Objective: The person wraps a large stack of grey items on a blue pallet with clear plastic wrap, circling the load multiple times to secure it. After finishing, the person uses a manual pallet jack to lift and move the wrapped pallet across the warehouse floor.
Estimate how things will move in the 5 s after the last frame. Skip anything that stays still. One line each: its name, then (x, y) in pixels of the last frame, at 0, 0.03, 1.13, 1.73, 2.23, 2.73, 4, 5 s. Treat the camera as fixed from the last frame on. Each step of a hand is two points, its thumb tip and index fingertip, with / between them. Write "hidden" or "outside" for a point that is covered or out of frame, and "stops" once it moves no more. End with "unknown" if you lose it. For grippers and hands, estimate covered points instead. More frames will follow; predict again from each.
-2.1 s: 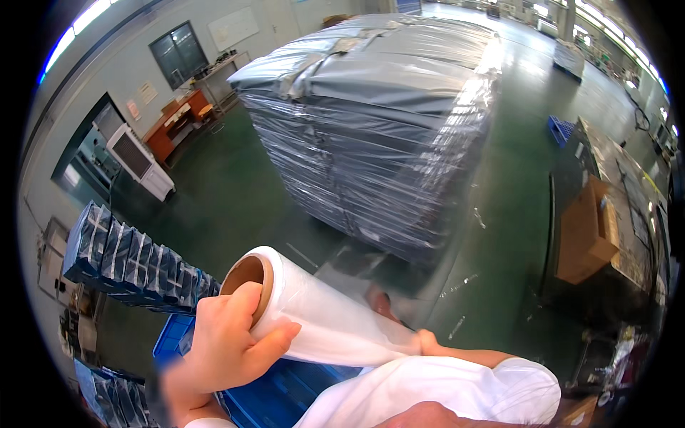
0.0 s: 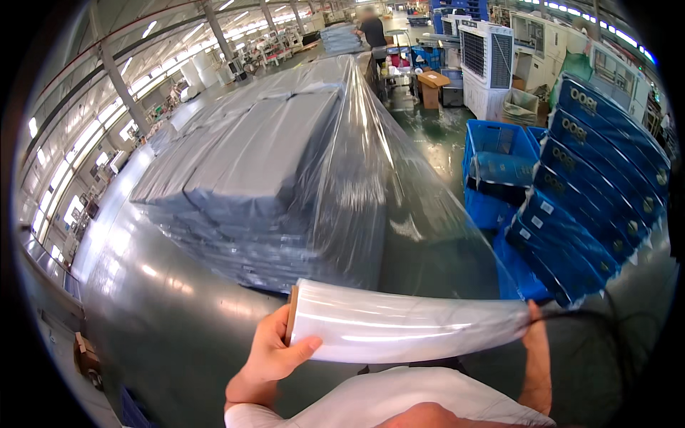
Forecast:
roll of clear plastic wrap: (412, 327) (395, 342) (207, 381) (175, 357) (135, 302) (131, 268) (166, 189) (195, 150)
left hand: (315, 338)/(314, 309) (306, 351)/(305, 324) (147, 362)/(148, 358) (163, 289)/(171, 297) (122, 257)/(128, 259) (114, 236)/(117, 236) (146, 167)/(149, 164) (196, 130)/(196, 134)
right hand: (528, 299)/(516, 301) (518, 311)/(506, 314) (298, 401)/(289, 399) outside (147, 376)/(151, 373) (138, 328)/(142, 325) (173, 225)/(176, 221) (178, 171)/(182, 173)

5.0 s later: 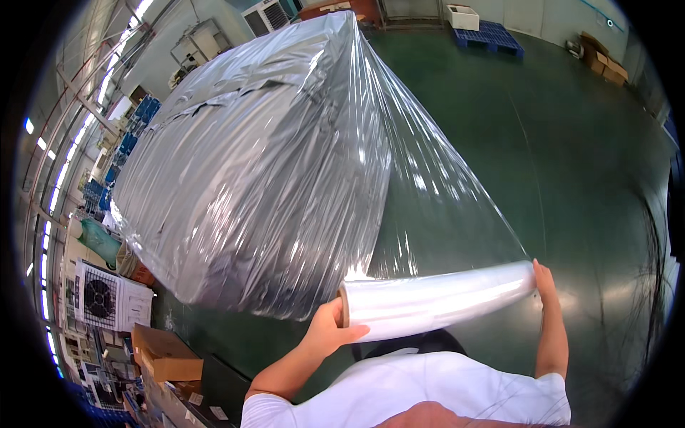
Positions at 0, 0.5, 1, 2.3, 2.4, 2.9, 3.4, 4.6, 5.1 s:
roll of clear plastic wrap: (439, 302) (317, 409) (241, 382) (140, 295) (139, 288) (134, 258) (138, 226) (176, 149) (198, 121)
left hand: (370, 324)/(369, 302) outside/(243, 418) (182, 381)/(183, 375) (133, 257)/(138, 256) (130, 253)/(134, 251) (123, 232)/(125, 232) (123, 206)/(125, 205) (178, 131)/(181, 133) (204, 106)/(206, 108)
right hand: (535, 262)/(530, 273) (432, 383)/(424, 386) (333, 389)/(328, 390) (149, 354)/(153, 350) (147, 344)/(150, 341) (144, 306)/(147, 303) (152, 268)/(153, 264) (164, 172)/(167, 170) (181, 142)/(185, 141)

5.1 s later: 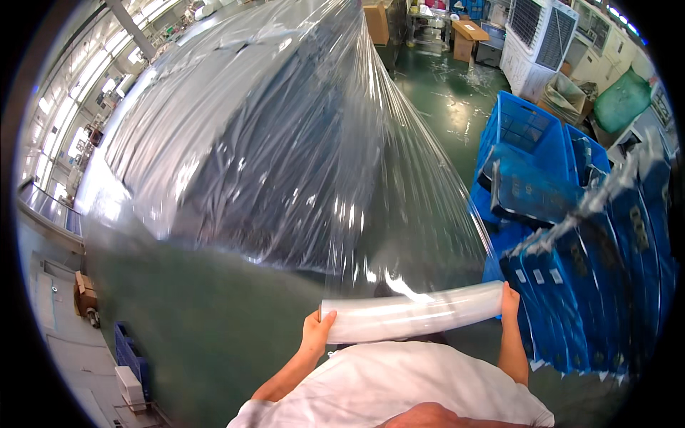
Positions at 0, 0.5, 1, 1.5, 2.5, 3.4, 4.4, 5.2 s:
roll of clear plastic wrap: (414, 316) (451, 326) (291, 309) (199, 322) (130, 256) (132, 194) (153, 137) (195, 89)
left hand: (334, 312)/(337, 311) (383, 314)/(393, 312) (323, 322)/(336, 317) (210, 343)/(228, 340) (158, 217)/(161, 223) (117, 182)/(119, 179) (140, 121)/(142, 123) (206, 80)/(208, 80)
right hand: (505, 282)/(498, 291) (511, 320)/(519, 322) (216, 329)/(221, 323) (149, 293)/(155, 288) (105, 269)/(105, 271) (145, 229)/(147, 226) (152, 165)/(157, 164) (176, 104)/(180, 103)

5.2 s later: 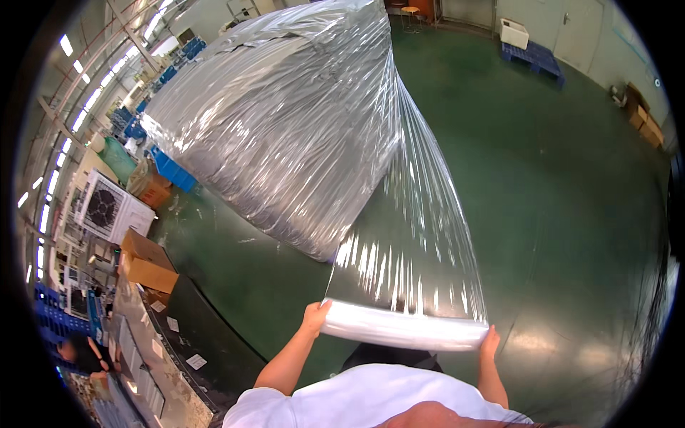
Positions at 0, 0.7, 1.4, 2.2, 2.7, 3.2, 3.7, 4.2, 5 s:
roll of clear plastic wrap: (405, 328) (270, 344) (171, 231) (151, 186) (159, 176) (180, 143) (199, 128) (208, 99) (254, 68)
left hand: (333, 303)/(336, 308) (285, 355)/(295, 354) (192, 252)/(199, 252) (186, 184)/(187, 190) (164, 151)/(167, 151) (162, 134)/(162, 131) (188, 109)/(191, 110) (206, 82)/(209, 85) (252, 55)/(254, 56)
right hand: (498, 325)/(488, 333) (203, 321)/(203, 330) (142, 189)/(142, 194) (125, 170)/(122, 169) (150, 213)/(152, 211) (194, 173)/(198, 171) (193, 159)/(198, 158) (198, 122)/(202, 120) (240, 86)/(245, 84)

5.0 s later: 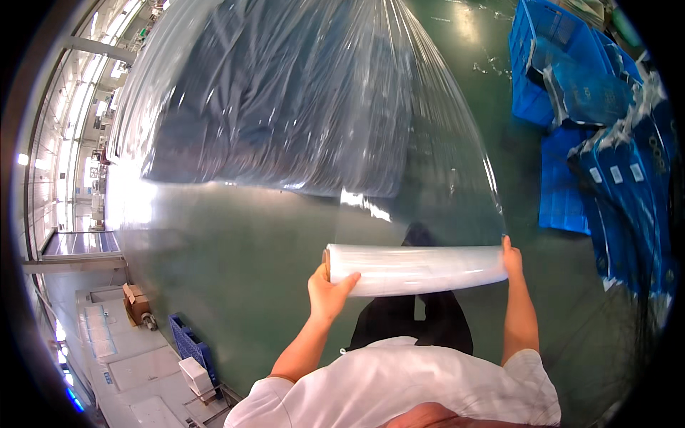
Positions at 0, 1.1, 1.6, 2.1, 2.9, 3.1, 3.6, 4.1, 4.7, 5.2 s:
roll of clear plastic wrap: (415, 270) (244, 226) (253, 237) (253, 243) (195, 258) (182, 254) (237, 262) (451, 220) (531, 123) (542, 123)
left hand: (355, 276)/(345, 267) (270, 242)/(261, 237) (265, 255)/(253, 254) (240, 263)/(240, 263) (172, 276)/(171, 273) (191, 271)/(185, 268) (249, 275)/(246, 268) (443, 215)/(441, 203) (518, 143)/(518, 139) (521, 142)/(528, 135)
right hand: (507, 236)/(502, 256) (309, 196)/(313, 205) (305, 238)/(301, 248) (233, 291)/(240, 298) (318, 190)/(339, 191) (267, 225)/(268, 213) (381, 405)/(385, 406) (412, 354)/(412, 351) (437, 340)/(433, 338) (548, 255)/(528, 252)

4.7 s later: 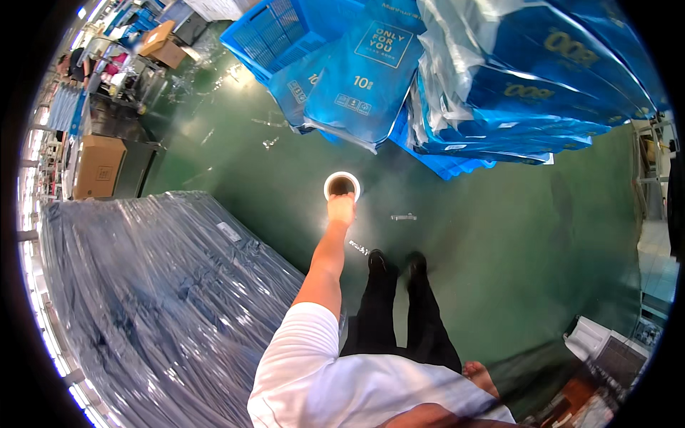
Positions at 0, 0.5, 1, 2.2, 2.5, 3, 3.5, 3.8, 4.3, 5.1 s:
roll of clear plastic wrap: (342, 188) (350, 172) (316, 159) hidden hidden hidden hidden hidden hidden hidden
left hand: (355, 204)/(351, 202) (355, 202)/(353, 185) (197, 171)/(189, 143) (94, 106)/(91, 105) (121, 140)/(123, 143) (101, 106)/(101, 108) (66, 144)/(64, 151) (62, 152)/(66, 145) (86, 183)/(84, 190) (103, 273)/(106, 277)
right hand: (469, 367)/(465, 368) (471, 280)/(455, 285) (288, 140)/(267, 152) (93, 99)/(94, 110) (173, 68)/(179, 66) (147, 60)/(150, 60) (67, 143)/(66, 151) (68, 139)/(65, 148) (82, 185)/(87, 190) (90, 225)/(92, 223)

